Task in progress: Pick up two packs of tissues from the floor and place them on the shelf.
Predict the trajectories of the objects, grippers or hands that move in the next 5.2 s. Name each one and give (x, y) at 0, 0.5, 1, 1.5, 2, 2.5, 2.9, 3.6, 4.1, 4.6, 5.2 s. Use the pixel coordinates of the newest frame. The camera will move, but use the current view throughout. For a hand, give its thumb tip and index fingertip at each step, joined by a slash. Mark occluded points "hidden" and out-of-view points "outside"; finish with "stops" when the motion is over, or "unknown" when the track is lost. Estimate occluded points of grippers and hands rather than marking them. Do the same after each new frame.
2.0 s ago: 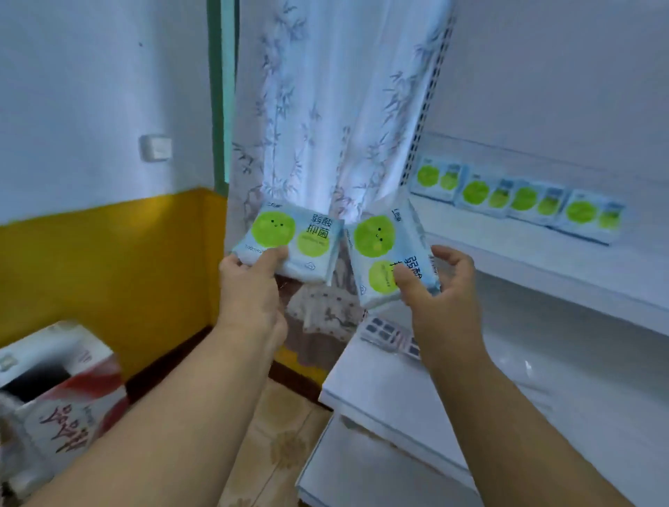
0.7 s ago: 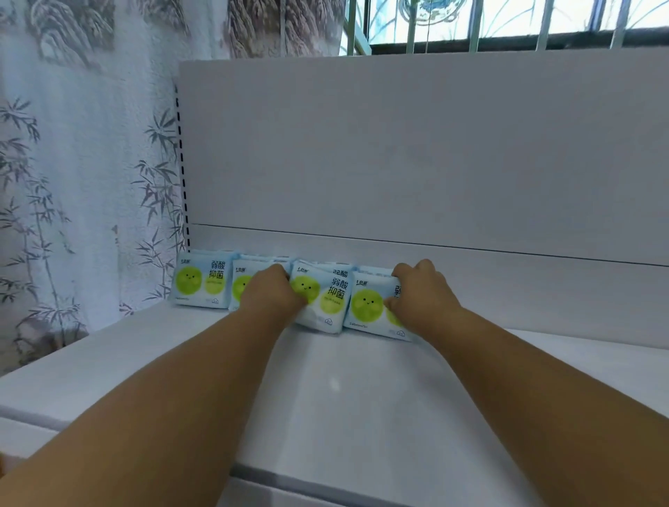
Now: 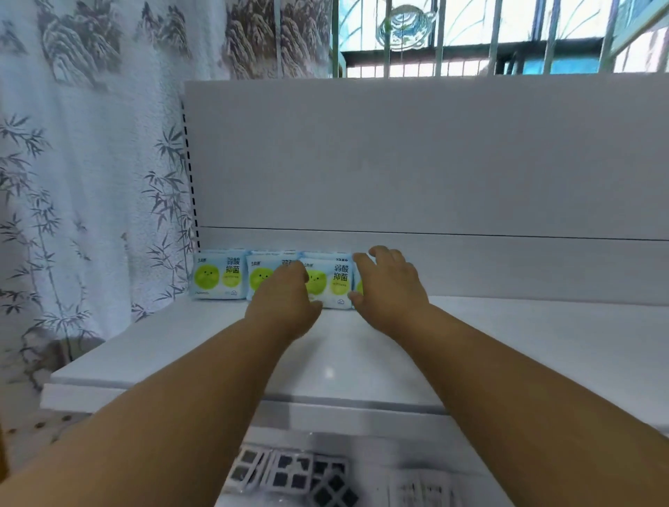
light blue tissue pack with green circles: hidden hidden hidden hidden hidden hidden hidden hidden (52, 377) (209, 311) (212, 284)
light blue tissue pack with green circles: hidden hidden outside outside outside hidden hidden outside (191, 341) (295, 311) (263, 285)
left hand: (319, 298)/(305, 274) outside unknown
right hand: (349, 289)/(355, 251) outside unknown

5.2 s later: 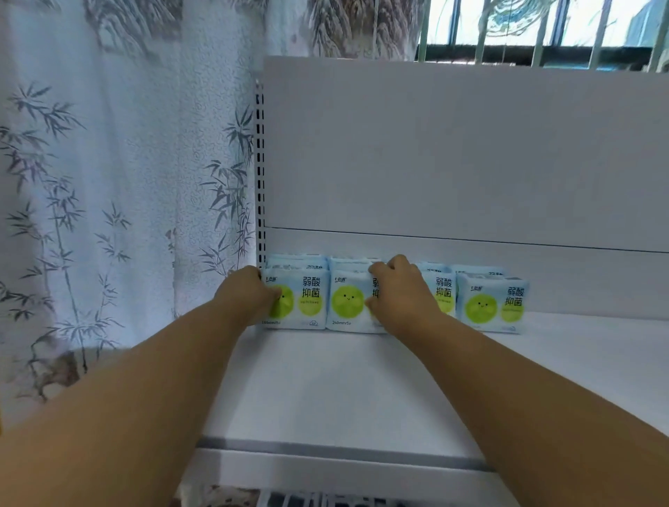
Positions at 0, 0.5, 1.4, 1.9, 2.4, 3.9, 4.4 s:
left hand: (280, 289)/(267, 283) (300, 308)/(268, 278) unknown
right hand: (369, 295)/(373, 270) (353, 306)/(357, 272) unknown

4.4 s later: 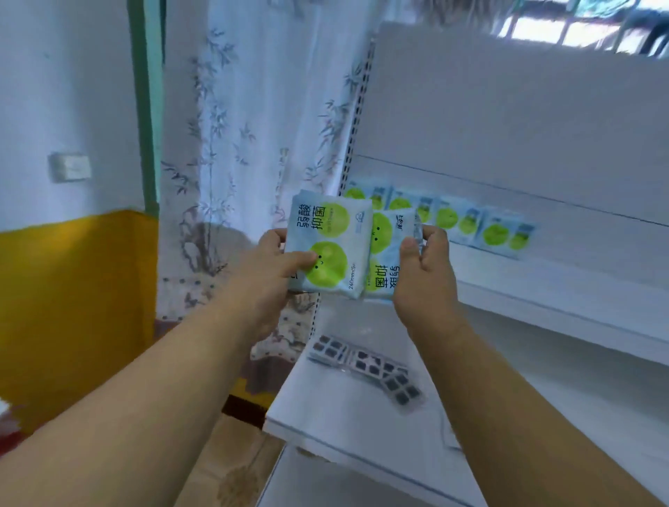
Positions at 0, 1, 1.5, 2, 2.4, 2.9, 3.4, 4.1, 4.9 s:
light blue tissue pack with green circles: (329, 246) (470, 224) (468, 225) (463, 219) stops
light blue tissue pack with green circles: (392, 254) (517, 240) stops
left hand: (313, 258)/(309, 240) (460, 215)/(465, 201) (466, 216)/(473, 200) (429, 237)/(433, 215) (167, 325)/(168, 291) outside outside outside outside
right hand: (412, 235)/(408, 232) (505, 237)/(502, 212) (504, 233)/(506, 211) (453, 233)/(458, 205) (189, 303)/(192, 261) outside outside outside (28, 449)/(26, 437)

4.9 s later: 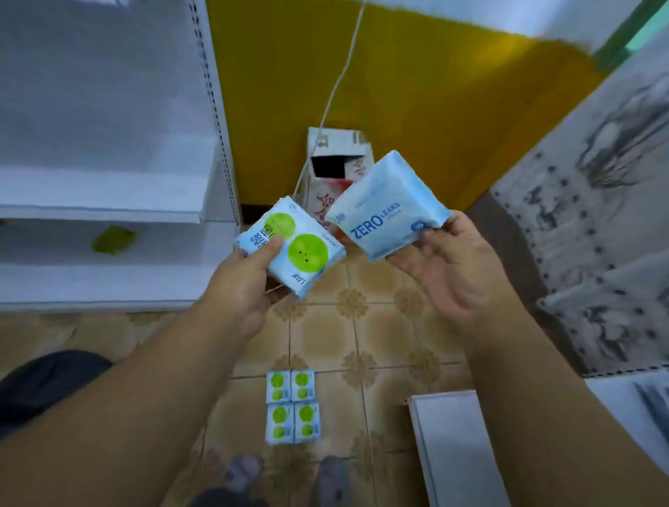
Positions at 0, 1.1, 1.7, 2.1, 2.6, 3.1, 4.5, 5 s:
light blue tissue pack with green circles: (291, 246) hidden hidden outside outside stops
light blue tissue pack with green circles: (278, 387) hidden hidden hidden hidden hidden (279, 386) (291, 360)
light blue tissue pack with green circles: (303, 386) hidden hidden hidden hidden hidden (301, 385) (330, 373)

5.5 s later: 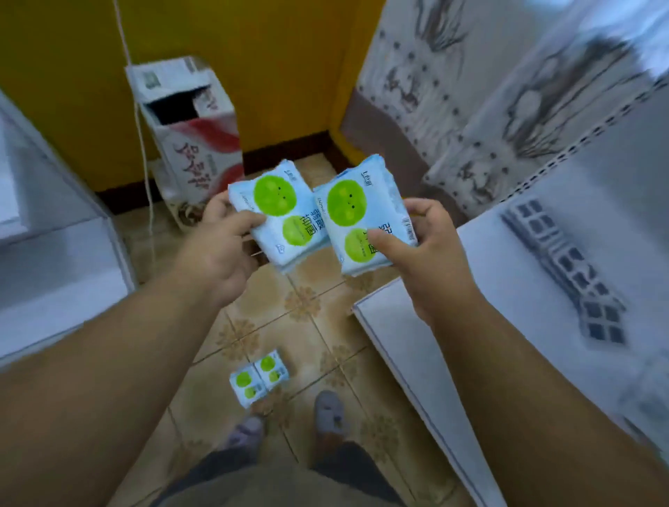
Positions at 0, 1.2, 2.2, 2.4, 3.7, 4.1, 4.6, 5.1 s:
light blue tissue pack with green circles: (280, 214) hidden outside stops
light blue tissue pack with green circles: (247, 386) (247, 386) (247, 386) (247, 386) (247, 386) (246, 384) (241, 363) (241, 215)
light blue tissue pack with green circles: (272, 370) (272, 370) (272, 370) (272, 370) (272, 370) (271, 370) (275, 344) (326, 205)

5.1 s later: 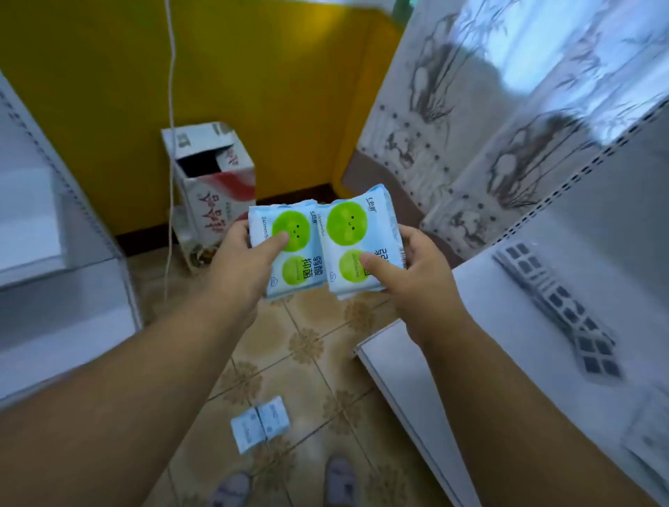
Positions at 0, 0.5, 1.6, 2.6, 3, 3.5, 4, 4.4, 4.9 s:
light blue tissue pack with green circles: (287, 249) (648, 11) outside outside hidden hidden hidden hidden hidden
light blue tissue pack with green circles: (360, 240) outside outside outside hidden hidden hidden hidden hidden
light blue tissue pack with ZERO lettering: (248, 430) (248, 430) (248, 430) (248, 430) (248, 430) (248, 430) (247, 427) (252, 417) (277, 298)
light blue tissue pack with ZERO lettering: (274, 417) (274, 417) (274, 417) (274, 417) (274, 417) (274, 417) (271, 416) (275, 407) (301, 286)
left hand: (286, 234)/(277, 223) (588, 35)/outside outside outside (308, 248)/(312, 223) (252, 396)/(253, 382) (244, 424)/(229, 429) (256, 413)/(246, 419) (277, 305)/(279, 302)
right hand: (361, 259)/(377, 232) outside outside outside (328, 233)/(336, 197) (270, 389)/(272, 372) (273, 417)/(283, 403) (271, 403)/(281, 402) (305, 285)/(308, 273)

